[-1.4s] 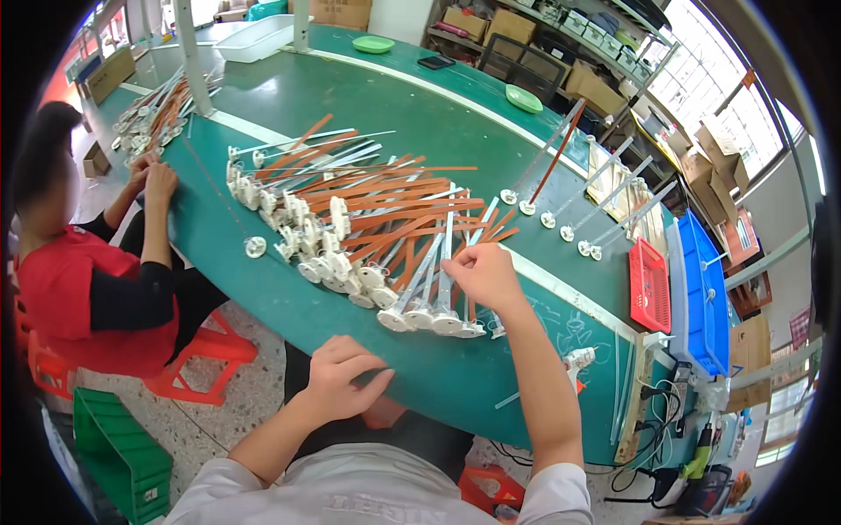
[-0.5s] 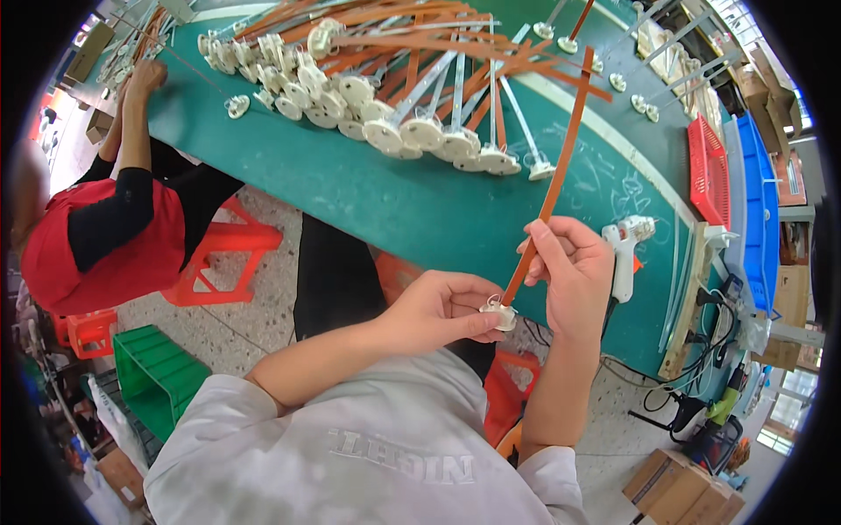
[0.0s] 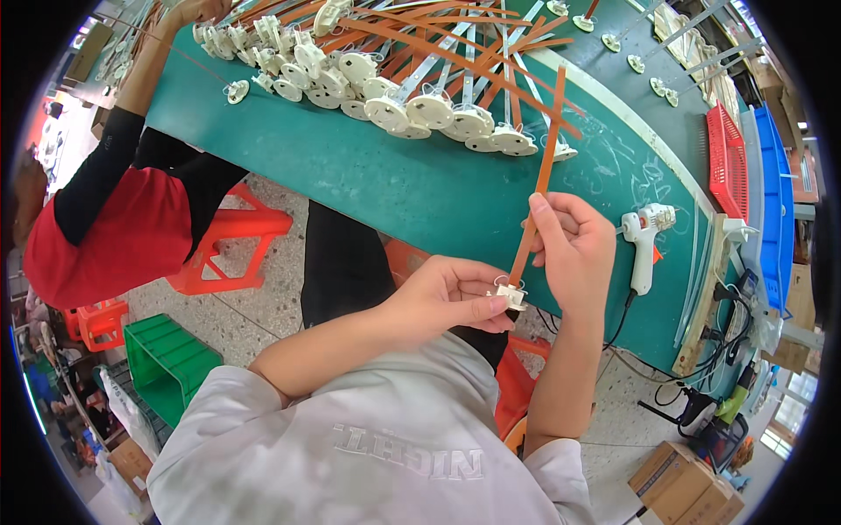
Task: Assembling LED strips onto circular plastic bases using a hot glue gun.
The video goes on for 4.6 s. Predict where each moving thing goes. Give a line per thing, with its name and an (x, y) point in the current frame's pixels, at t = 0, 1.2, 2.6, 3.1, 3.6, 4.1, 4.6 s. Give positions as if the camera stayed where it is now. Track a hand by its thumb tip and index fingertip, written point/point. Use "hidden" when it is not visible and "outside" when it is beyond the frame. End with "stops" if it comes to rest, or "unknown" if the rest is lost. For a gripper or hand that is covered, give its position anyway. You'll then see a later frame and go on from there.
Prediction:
LED strip with round white base: (541, 188) (615, 295) (602, 314) (596, 301) (608, 272) (611, 167) (628, 178)
white hot glue gun: (644, 236) (644, 236) (644, 236) (644, 236) (644, 236) (643, 232) (695, 311)
left hand: (502, 308)/(521, 285) (460, 366)/(482, 309) (453, 360)/(477, 306) (460, 354)/(476, 302) (452, 343)/(465, 293) (442, 282)/(454, 226) (439, 289)/(458, 232)
right hand: (541, 196)/(537, 198) (533, 316)/(524, 307) (480, 346)/(487, 337) (484, 329)/(486, 308) (487, 308)/(489, 291) (639, 265)/(659, 239) (667, 332)/(683, 285)

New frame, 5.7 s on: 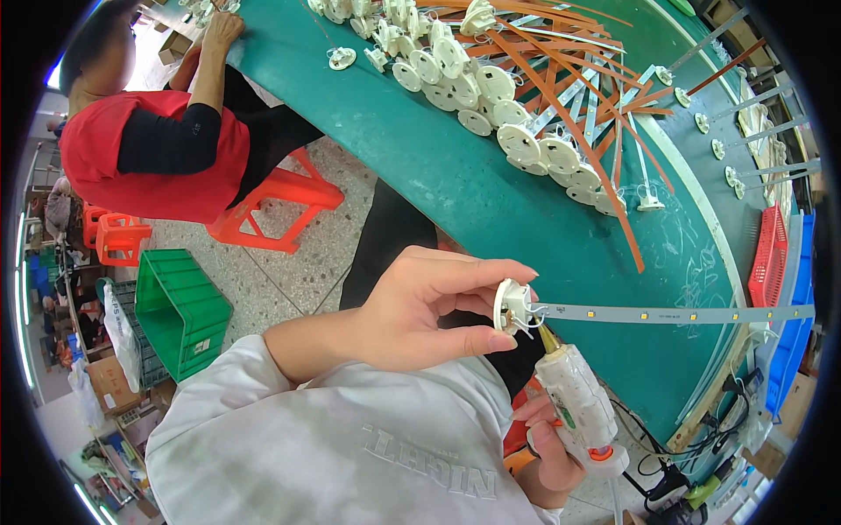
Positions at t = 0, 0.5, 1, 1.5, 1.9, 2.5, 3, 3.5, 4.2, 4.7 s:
LED strip with round white base: (670, 316) (669, 323) (669, 331) (666, 312) (666, 311) (665, 304) (670, 281) (668, 268) (662, 333) (651, 324)
white hot glue gun: (578, 398) (579, 402) (578, 403) (579, 400) (578, 402) (575, 401) (565, 403) (563, 408) stops
right hand: (529, 428)/(527, 404) (528, 430)/(536, 395) (527, 432)/(533, 397) (530, 428)/(535, 394) (528, 435)/(534, 400) (526, 435)/(533, 397) (518, 436)/(529, 405) (519, 434)/(534, 413) (522, 429)/(553, 384) (514, 431)/(533, 420)

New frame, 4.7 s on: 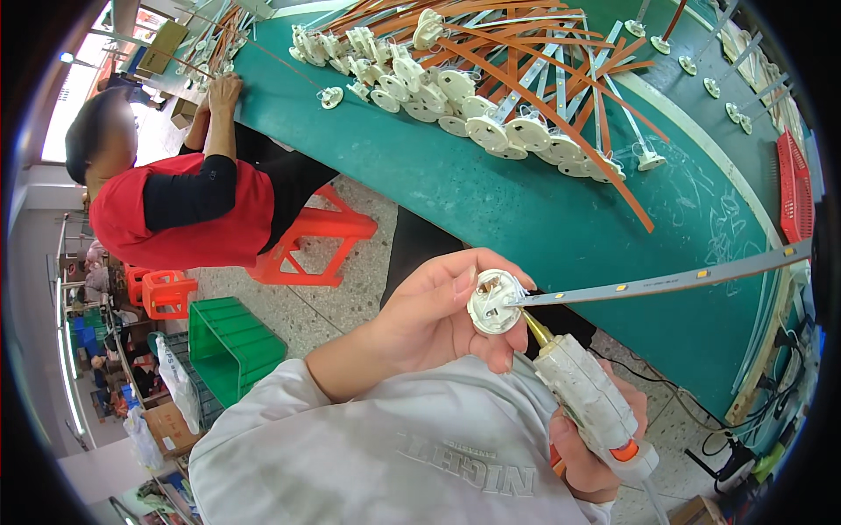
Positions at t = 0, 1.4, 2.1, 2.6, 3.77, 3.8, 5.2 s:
LED strip with round white base: (661, 283) hidden (679, 253) (683, 248) (712, 228) (712, 229) (695, 199)
right hand: (541, 422)/(559, 408) (553, 428)/(577, 383) (546, 425)/(554, 409) (546, 427)/(550, 407) (559, 408)/(590, 364) stops

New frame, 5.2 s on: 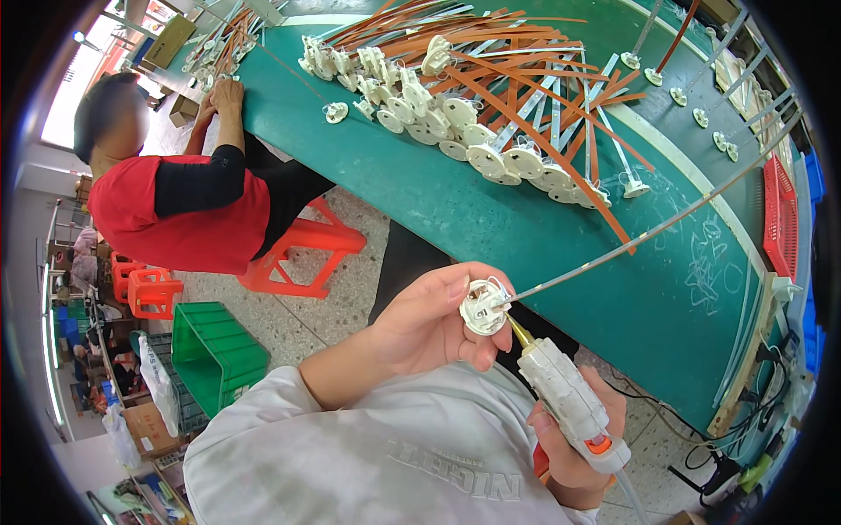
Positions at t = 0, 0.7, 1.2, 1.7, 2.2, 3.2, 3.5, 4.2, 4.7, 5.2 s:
LED strip with round white base: (661, 227) (705, 206) (783, 261) hidden (789, 159) (786, 148) stops
white hot glue gun: (565, 392) (691, 278) (706, 275) (706, 275) (706, 275) (706, 275) (706, 275) (706, 275) (691, 280) (756, 354)
LED strip with round white base: (555, 96) (555, 96) (555, 96) (555, 96) (555, 96) (519, 79) (512, 67) (624, 206) (674, 176) (660, 189)
left hand: (453, 273)/(505, 283) (512, 267)/(531, 248) (623, 276)/(635, 231) (542, 301)/(545, 279) (519, 275)/(511, 262) (514, 256)/(514, 243) (461, 208)/(457, 189) (490, 226)/(495, 171) (527, 274)/(544, 252) (508, 297)/(531, 254)
right hand: (544, 419)/(569, 373) (680, 296)/(698, 296) (707, 276)/(725, 248) (786, 185)/(785, 188) (766, 166)/(768, 173) (577, 127)/(579, 112) (566, 100)/(565, 92) (736, 256)/(739, 238) (688, 309)/(712, 294) (731, 372)/(754, 331)

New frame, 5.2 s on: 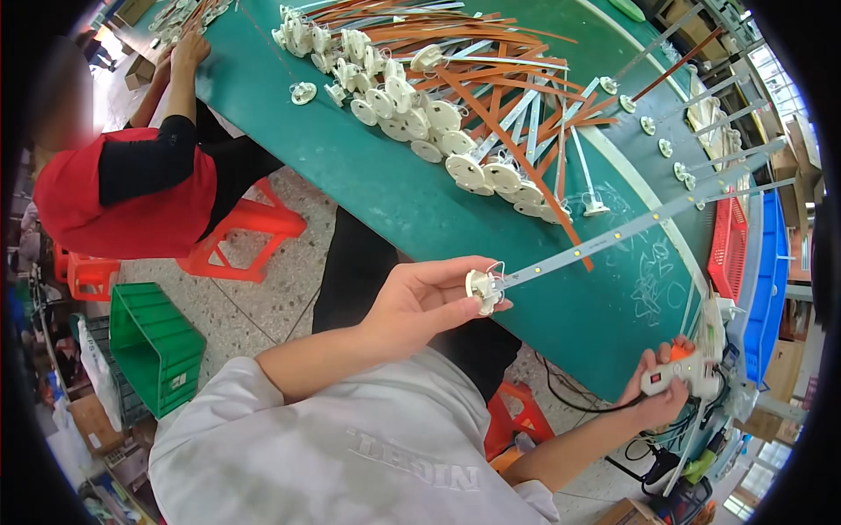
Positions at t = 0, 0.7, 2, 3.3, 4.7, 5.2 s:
white hot glue gun: (696, 364) (617, 382) (610, 348) (653, 320) (638, 319) (638, 319)
LED strip with round white base: (637, 226) (612, 249) (622, 303) (624, 263) (598, 313) (595, 228)
left hand: (477, 304)/(500, 263) (465, 324)/(491, 292) (491, 370)/(509, 313) (484, 348)/(502, 298) (478, 277)/(489, 250) (487, 257)/(489, 217)
right hand: (673, 377)/(694, 344) (583, 409)/(576, 380) (533, 337)/(578, 315) (617, 313)/(633, 307) (492, 261)/(502, 246) (509, 241)/(516, 238)

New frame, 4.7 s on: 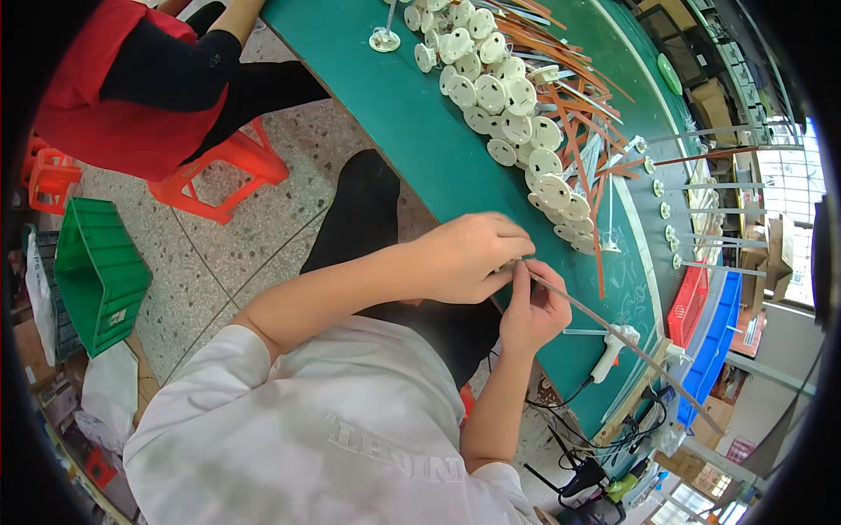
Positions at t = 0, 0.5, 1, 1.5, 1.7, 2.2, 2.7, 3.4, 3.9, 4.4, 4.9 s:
LED strip with round white base: (618, 335) (647, 270) (628, 265) (634, 281) (622, 273) (622, 270) (624, 262) (626, 267) (626, 260) (631, 264) (636, 267)
left hand: (511, 279)/(528, 258) (514, 262)/(530, 226) (515, 265)/(510, 241) stops
right hand: (519, 266)/(532, 255) (540, 253)/(545, 252) (543, 249)/(544, 258) (550, 251)/(553, 262) (544, 258)/(549, 266) (546, 252)/(549, 260) (542, 250)/(547, 258) (539, 252)/(545, 261) stops

